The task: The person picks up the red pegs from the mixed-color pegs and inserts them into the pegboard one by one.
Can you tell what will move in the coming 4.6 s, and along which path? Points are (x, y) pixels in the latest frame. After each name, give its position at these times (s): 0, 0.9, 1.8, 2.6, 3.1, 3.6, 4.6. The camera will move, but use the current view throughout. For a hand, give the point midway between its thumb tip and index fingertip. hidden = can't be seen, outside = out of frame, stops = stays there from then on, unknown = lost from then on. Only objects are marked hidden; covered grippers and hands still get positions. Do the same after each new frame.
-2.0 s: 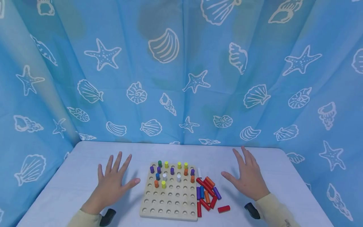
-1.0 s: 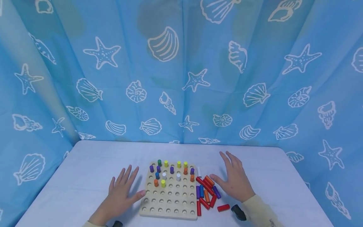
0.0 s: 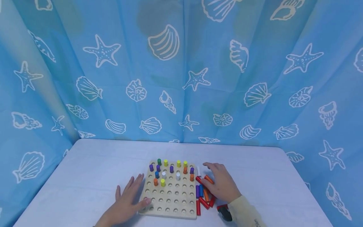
red wooden peg: (200, 180) (200, 180) (199, 179) (200, 175) (200, 174) (199, 173) (193, 174)
right hand: (203, 170) (199, 175) (198, 175) (199, 175) (200, 173) (198, 172) (192, 172)

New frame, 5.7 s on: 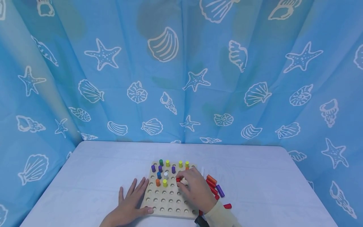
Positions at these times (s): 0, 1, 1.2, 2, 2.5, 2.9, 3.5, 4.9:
red wooden peg: (179, 180) (163, 186) (161, 188) (154, 188) (152, 188) (151, 189) stops
right hand: (179, 177) (165, 183) (163, 183) (156, 183) (155, 183) (154, 184) (151, 185) (167, 179)

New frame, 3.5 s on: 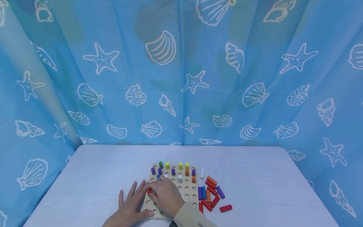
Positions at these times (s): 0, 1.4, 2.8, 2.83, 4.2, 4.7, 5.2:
right hand: (151, 187) (167, 181) (193, 175) (193, 175) (208, 177) (208, 178) (207, 180)

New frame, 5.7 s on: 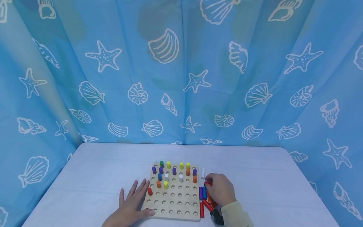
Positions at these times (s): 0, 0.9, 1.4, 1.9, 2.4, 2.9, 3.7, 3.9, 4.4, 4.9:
red wooden peg: (207, 183) (205, 180) (203, 177) (200, 178) (196, 179) (191, 181) (183, 184) (181, 185) (176, 187) (170, 189)
right hand: (207, 180) (204, 177) (203, 175) (199, 175) (196, 177) (192, 178) (184, 182) (182, 182) (178, 184) (171, 185)

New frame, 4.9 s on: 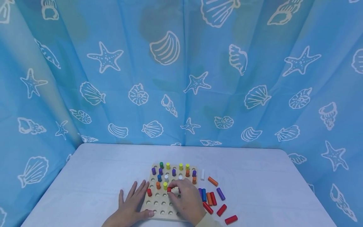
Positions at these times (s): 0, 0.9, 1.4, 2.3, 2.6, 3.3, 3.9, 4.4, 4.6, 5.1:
red wooden peg: (170, 190) (160, 191) (158, 192) stops
right hand: (171, 186) (162, 186) (160, 188) (160, 189) (160, 189) (162, 186) (172, 183) (181, 182) (184, 182) (193, 182)

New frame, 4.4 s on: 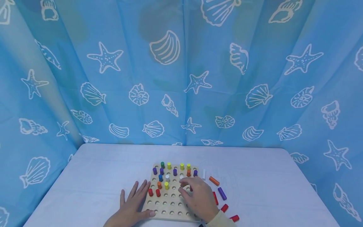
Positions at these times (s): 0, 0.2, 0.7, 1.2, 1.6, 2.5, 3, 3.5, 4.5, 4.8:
red wooden peg: (216, 198) (216, 198) (216, 198) (216, 198) (216, 198) (216, 198) (214, 195) (213, 194) (212, 191) (210, 190)
right hand: (182, 182) (185, 182) (194, 182) (202, 181) (209, 183) (214, 192) (214, 193) (213, 194) (212, 191) (210, 189)

